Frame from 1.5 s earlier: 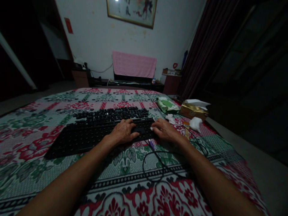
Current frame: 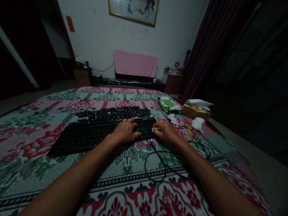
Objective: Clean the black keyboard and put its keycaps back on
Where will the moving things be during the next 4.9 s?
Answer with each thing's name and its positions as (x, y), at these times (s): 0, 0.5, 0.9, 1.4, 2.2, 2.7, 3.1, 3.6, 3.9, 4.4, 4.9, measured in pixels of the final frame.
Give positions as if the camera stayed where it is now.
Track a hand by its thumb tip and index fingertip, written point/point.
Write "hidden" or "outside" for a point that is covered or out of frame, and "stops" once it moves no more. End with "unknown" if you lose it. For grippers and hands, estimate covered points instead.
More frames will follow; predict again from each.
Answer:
small white wipe: (153, 130) (152, 130) (153, 130) (150, 129) (148, 130) (152, 131) (153, 131) (158, 128) (158, 125) (161, 127) (158, 129)
right hand: (155, 129)/(153, 129) (156, 130)/(154, 129) (156, 129)/(153, 129) (153, 129)/(151, 129) (153, 132)/(150, 133) (156, 132)/(151, 129) (157, 132)/(153, 129) (161, 129)/(157, 126) (160, 125)/(157, 122) (163, 128)/(159, 127) (161, 131)/(157, 130)

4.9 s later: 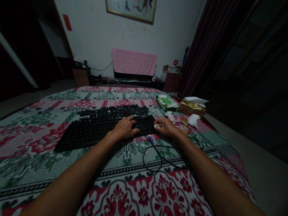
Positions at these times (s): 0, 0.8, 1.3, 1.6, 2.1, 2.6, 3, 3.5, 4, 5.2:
small white wipe: (156, 126) (157, 127) (150, 129) (154, 129) (150, 131) (148, 131) (149, 131) (154, 130) (157, 127) (159, 129)
right hand: (159, 128)/(155, 127) (161, 128)/(156, 126) (155, 129)/(150, 127) (157, 129)/(153, 128) (154, 131)/(150, 131) (151, 131)/(147, 131) (153, 131)/(149, 131) (157, 131)/(154, 130) (160, 127)/(156, 126) (162, 129)/(159, 129)

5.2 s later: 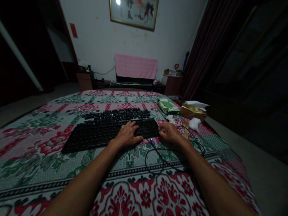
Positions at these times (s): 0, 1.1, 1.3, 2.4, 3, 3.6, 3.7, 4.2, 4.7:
small white wipe: (160, 132) (159, 131) (159, 126) (157, 127) (157, 129) (158, 132) (158, 132) (154, 119) (153, 122)
right hand: (163, 132)/(160, 132) (162, 131)/(158, 130) (161, 128)/(158, 125) (162, 129)/(157, 130) (159, 129)/(156, 126) (161, 131)/(158, 132) (162, 132)/(158, 133) (156, 120)/(153, 118) (155, 122)/(152, 121)

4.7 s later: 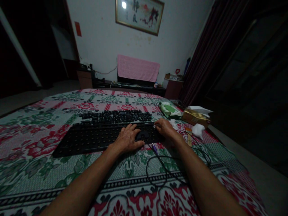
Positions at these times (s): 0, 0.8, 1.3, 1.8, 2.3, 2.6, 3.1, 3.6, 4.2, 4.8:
small white wipe: (155, 126) (156, 127) (156, 128) (159, 133) (159, 133) (162, 128) (161, 131) (158, 128) (160, 128) (157, 125)
right hand: (157, 126)/(154, 125) (158, 128)/(155, 128) (158, 129)/(156, 129) (162, 134)/(159, 132) (162, 133)/(159, 132) (165, 128)/(161, 126) (164, 132)/(161, 131) (160, 128)/(157, 127) (162, 128)/(159, 127) (160, 126)/(156, 125)

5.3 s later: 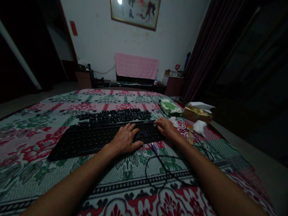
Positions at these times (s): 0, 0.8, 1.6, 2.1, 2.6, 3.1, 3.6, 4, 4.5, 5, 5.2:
small white wipe: (155, 125) (156, 125) (152, 126) (147, 126) (151, 127) (151, 131) (148, 130) (151, 129) (151, 132) (149, 130) (149, 130)
right hand: (158, 125)/(154, 124) (160, 126)/(156, 125) (155, 126)/(150, 126) (150, 126)/(146, 126) (155, 128)/(150, 128) (155, 130)/(151, 131) (152, 130)/(148, 131) (155, 129)/(152, 129) (155, 133)/(151, 132) (153, 131)/(149, 131) (153, 131)/(149, 131)

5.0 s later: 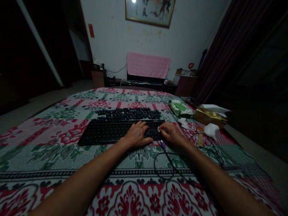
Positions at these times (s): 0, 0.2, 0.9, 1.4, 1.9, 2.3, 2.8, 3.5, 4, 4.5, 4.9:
small white wipe: (159, 129) (159, 129) (160, 129) (158, 129) (158, 130) (157, 131) (153, 134) (158, 124) (158, 125) (157, 126) (159, 122)
left hand: (152, 141)/(149, 128) (153, 141)/(150, 128) (141, 141)/(139, 130) (141, 140)/(139, 130) (141, 141)/(139, 130) (141, 141)/(139, 129) (141, 141)/(139, 129) (144, 138)/(140, 128) (145, 130)/(141, 131) stops
right hand: (163, 130)/(159, 130) (162, 131)/(159, 130) (164, 132)/(160, 130) (161, 130)/(159, 129) (162, 131)/(159, 130) (161, 132)/(157, 131) (158, 136)/(153, 135) (163, 127)/(159, 124) (162, 126)/(159, 126) (159, 126)/(159, 127) (164, 124)/(161, 122)

